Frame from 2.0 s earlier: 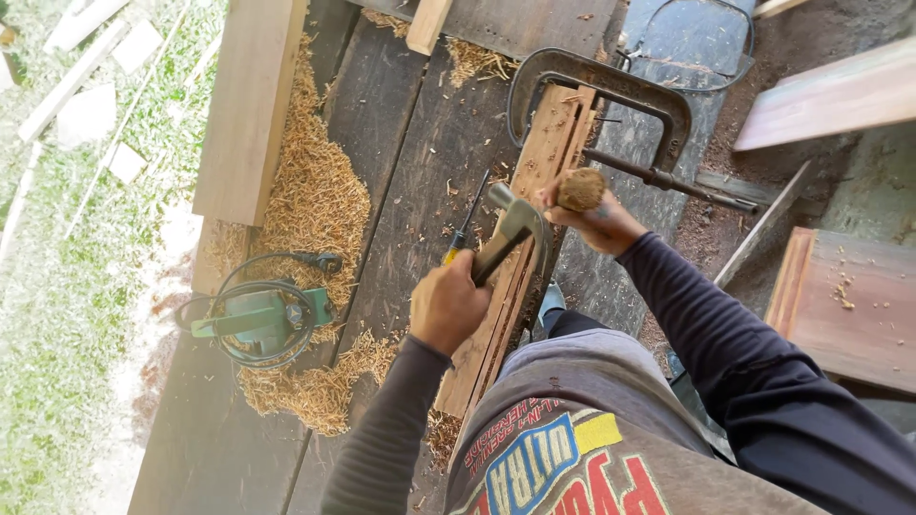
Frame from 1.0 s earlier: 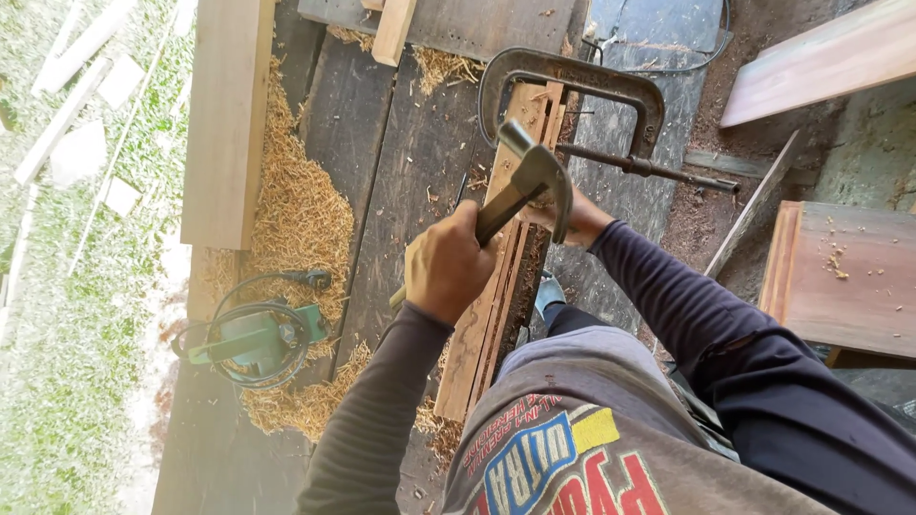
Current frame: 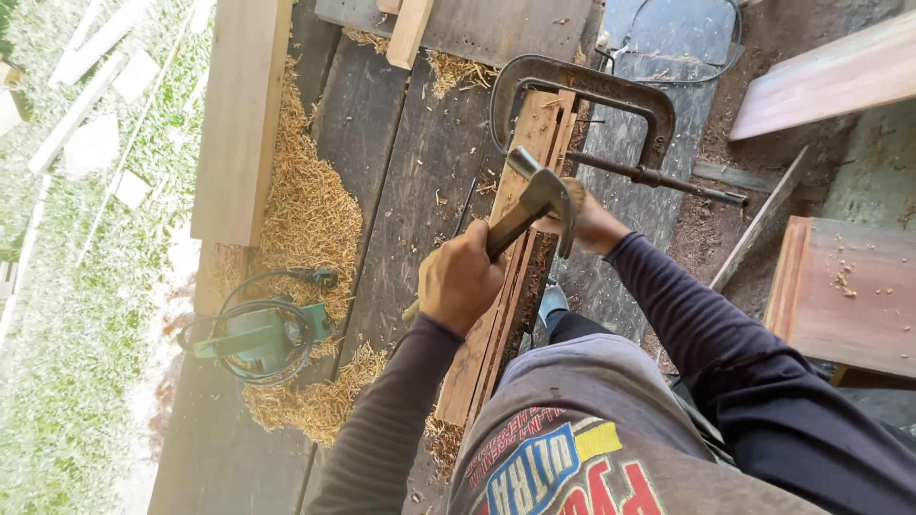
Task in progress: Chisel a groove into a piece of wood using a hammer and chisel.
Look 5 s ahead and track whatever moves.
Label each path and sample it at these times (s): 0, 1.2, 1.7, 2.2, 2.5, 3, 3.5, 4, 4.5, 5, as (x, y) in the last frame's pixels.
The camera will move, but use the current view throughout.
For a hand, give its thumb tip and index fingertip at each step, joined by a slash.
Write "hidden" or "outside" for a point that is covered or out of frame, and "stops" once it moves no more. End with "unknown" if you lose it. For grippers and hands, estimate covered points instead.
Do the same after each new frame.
claw hammer with wooden handle: (508, 230) (498, 245) (519, 239) (519, 235) (516, 230) (514, 216) (497, 228) (469, 236) (485, 248) (505, 244)
wooden-handled chisel: (567, 199) (567, 210) (556, 224) (562, 228) (560, 225) (559, 218) (577, 209) (583, 207) (586, 216) (588, 213)
left hand: (496, 251)/(483, 245) (488, 270)/(476, 264) (508, 259)/(496, 250) (510, 253)/(496, 248) (507, 248)/(494, 241) (500, 241)/(489, 235) (487, 254)/(478, 247) (470, 267)/(457, 269) (483, 278)/(473, 283) (500, 271)/(487, 267)
right hand: (538, 226)/(539, 212) (537, 232)/(537, 214) (530, 234)/(530, 214) (529, 225)/(535, 215) (527, 225)/(528, 220) (524, 224)/(531, 193) (543, 222)/(546, 217) (556, 225)/(559, 219) stops

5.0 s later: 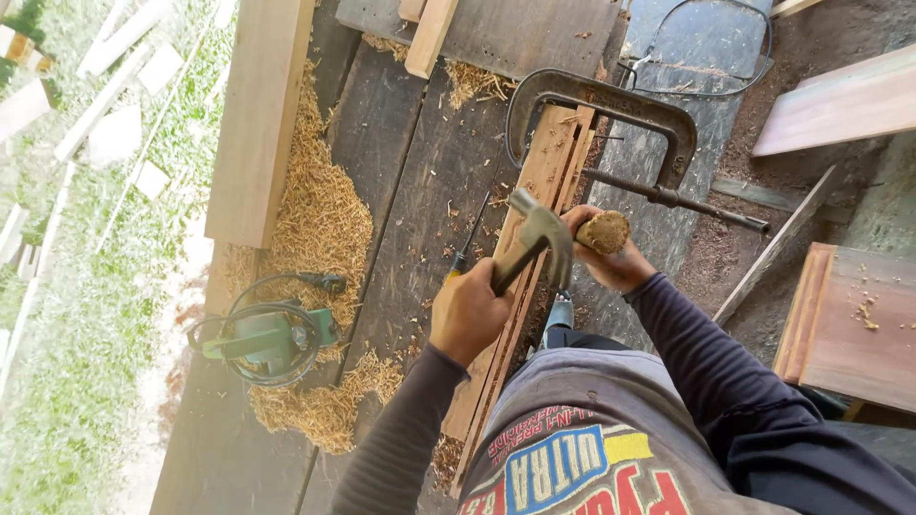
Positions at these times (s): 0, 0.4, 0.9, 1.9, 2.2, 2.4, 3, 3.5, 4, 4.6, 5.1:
claw hammer with wooden handle: (512, 262) (537, 263) (531, 254) (516, 245) (525, 243) (531, 242) (526, 248) (531, 250) (521, 270) (532, 280) (524, 263)
wooden-handled chisel: (598, 233) (580, 247) (576, 241) (601, 231) (594, 218) (579, 225) (599, 223) (581, 231) (597, 246) (579, 262) (570, 244)
left hand: (507, 288)/(494, 284) (525, 281)/(512, 272) (515, 269)/(508, 261) (506, 270)/(493, 262) (513, 266)/(504, 255) (516, 259)/(507, 252) (514, 271)/(505, 257) (513, 271)/(506, 262) (507, 293)/(501, 283) (518, 294)/(510, 284) (502, 279)/(496, 275)
right hand: (564, 246)/(567, 239) (549, 257)/(548, 242) (539, 250)/(539, 234) (564, 244)/(566, 236) (557, 235)/(561, 219) (542, 233)/(549, 223) (558, 242)/(559, 226) (545, 237)/(551, 221) (560, 265)/(561, 243) (546, 270)/(546, 247) (540, 253)/(549, 224)

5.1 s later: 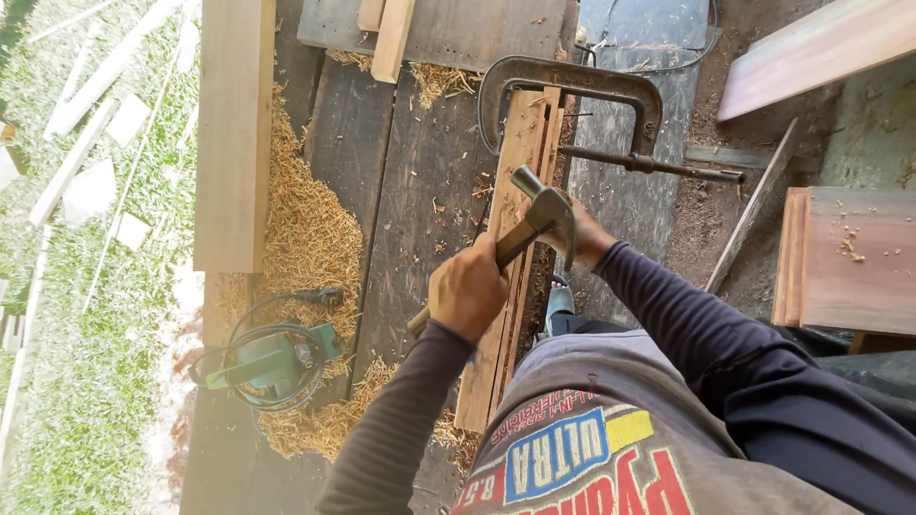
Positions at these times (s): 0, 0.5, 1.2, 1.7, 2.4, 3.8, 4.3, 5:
claw hammer with wooden handle: (515, 242) (514, 247) (517, 269) (515, 266) (518, 269) (514, 253) (503, 251) (525, 250)
wooden-handled chisel: (558, 225) (578, 215) (585, 240) (588, 239) (573, 256) (593, 234) (579, 219) (585, 225)
left hand: (496, 260)/(490, 257) (503, 271)/(491, 265) (504, 294)/(495, 284) (502, 291)/(494, 283) (510, 289)/(498, 283) (502, 275)/(493, 267) (494, 275)/(484, 270) (513, 272)/(504, 263)
right hand: (530, 237)/(535, 208) (543, 240)/(543, 223) (552, 262)/(546, 228) (556, 262)/(551, 236) (545, 269)/(539, 247) (555, 254)/(556, 244) (549, 238)/(548, 232) (546, 250)/(545, 232)

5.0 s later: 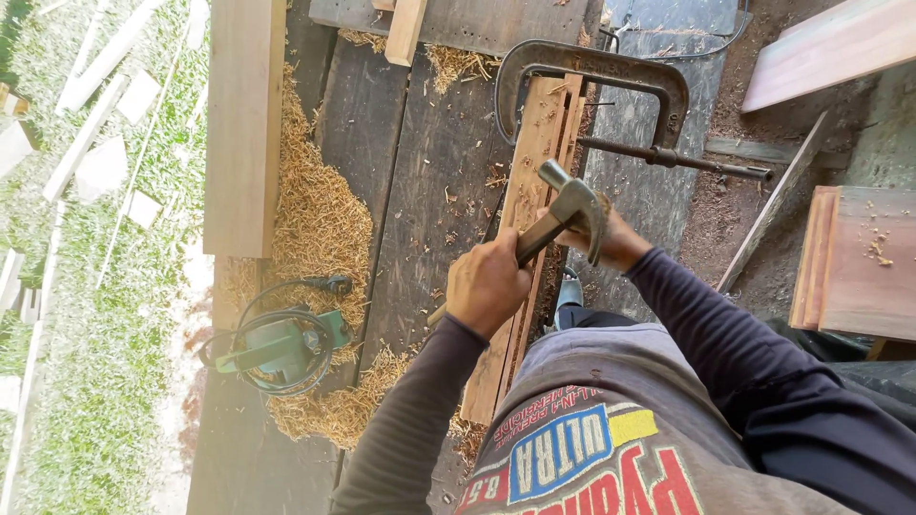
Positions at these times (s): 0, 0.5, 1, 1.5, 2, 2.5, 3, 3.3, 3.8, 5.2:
claw hammer with wooden handle: (534, 239) (511, 262) (529, 278) (528, 270) (527, 272) (533, 270) (517, 265) (501, 258) (519, 265) (520, 254)
wooden-handled chisel: (597, 213) (597, 252) (597, 241) (601, 238) (601, 243) (588, 255) (605, 229) (599, 233) (601, 237) (564, 240)
left hand: (521, 261)/(512, 253) (501, 289)/(490, 281) (517, 295)/(506, 288) (516, 294)/(505, 286) (515, 295)/(504, 287) (523, 288)/(510, 283) (506, 286)/(496, 279) (496, 282)/(481, 275) (507, 288)/(497, 279) (505, 268)/(495, 265)
right hand: (556, 238)/(555, 220) (558, 265)/(553, 252) (554, 265)/(548, 243) (559, 265)/(547, 235) (562, 267)/(548, 236) (549, 265)/(547, 245) (565, 248)/(560, 236) (566, 251)/(565, 237) (564, 255)/(563, 237) (529, 249)/(529, 224)

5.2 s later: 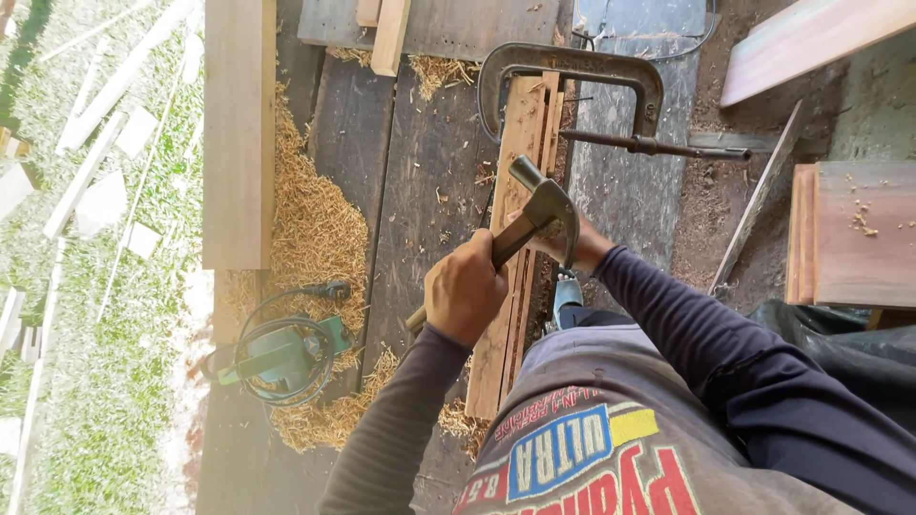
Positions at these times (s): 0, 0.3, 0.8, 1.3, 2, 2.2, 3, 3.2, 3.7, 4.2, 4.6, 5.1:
claw hammer with wooden handle: (511, 239) (505, 227) (502, 232) (503, 234) (503, 237) (504, 238) (528, 240) (527, 236) (522, 220) (511, 216) (514, 220) (525, 235)
wooden-handled chisel: (554, 229) (554, 214) (584, 206) (584, 202) (587, 203) (585, 204) (569, 223) (572, 222) (568, 210) (585, 187) (578, 205) (590, 206)
left hand: (497, 254)/(487, 251) (495, 248)/(482, 247) (494, 255)/(480, 250) (496, 258)/(483, 251) (495, 259)/(484, 254) (496, 260)/(485, 256) (514, 257)/(506, 252) (515, 253)/(506, 245) (511, 242)/(500, 236) (502, 238)/(489, 233) (505, 243)/(496, 233) (513, 258)/(504, 251)
right hand: (521, 239)/(519, 216) (531, 235)/(533, 215) (549, 226)/(549, 221) (549, 224)/(544, 202) (554, 223)/(550, 210) (553, 228)/(548, 202) (537, 235)/(533, 215) (541, 230)/(530, 205) (528, 225)/(522, 207) (549, 210)/(553, 203) (545, 231)/(545, 206) (557, 234)/(548, 215)

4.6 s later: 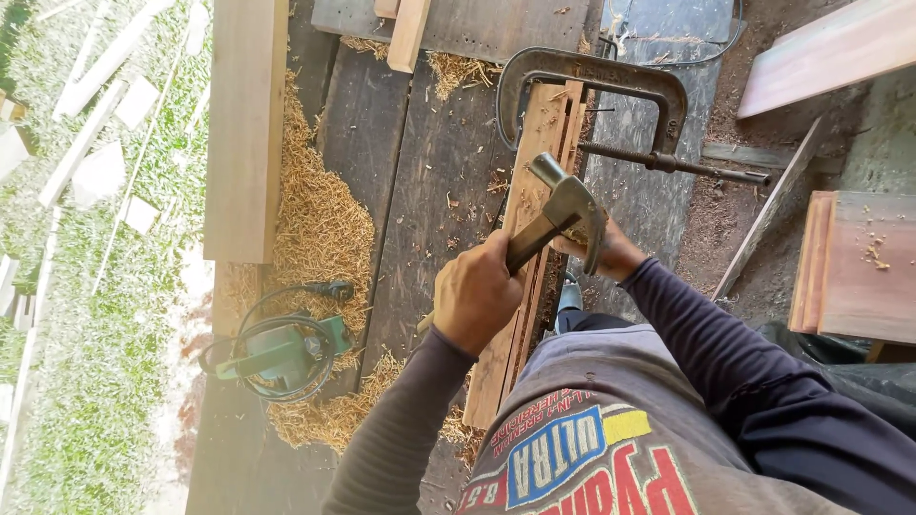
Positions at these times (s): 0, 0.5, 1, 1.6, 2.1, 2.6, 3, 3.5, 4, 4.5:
claw hammer with wooden handle: (527, 240) (537, 254) (541, 257) (514, 266) (530, 277) (514, 286) (531, 292) (515, 304) (439, 374) (452, 423)
wooden-handled chisel: (591, 222) (603, 223) (589, 243) (584, 233) (571, 258) (595, 261) (582, 277) (584, 278) (619, 196) (637, 265)
left hand: (516, 263)/(507, 253) (522, 277)/(514, 269) (524, 278)/(516, 271) (505, 292)/(494, 283) (518, 297)/(507, 289) (504, 311)/(495, 304) (524, 310)/(510, 302) (505, 329)/(496, 322) (454, 400)/(445, 401) (467, 449)/(457, 449)
right hand: (556, 245)/(557, 220) (567, 249)/(560, 228) (549, 251)/(546, 231) (555, 249)/(554, 244) (542, 267)/(543, 248) (556, 272)/(556, 262) (547, 283)/(547, 265) (551, 292)/(552, 287) (578, 217)/(584, 207) (597, 282)/(604, 280)

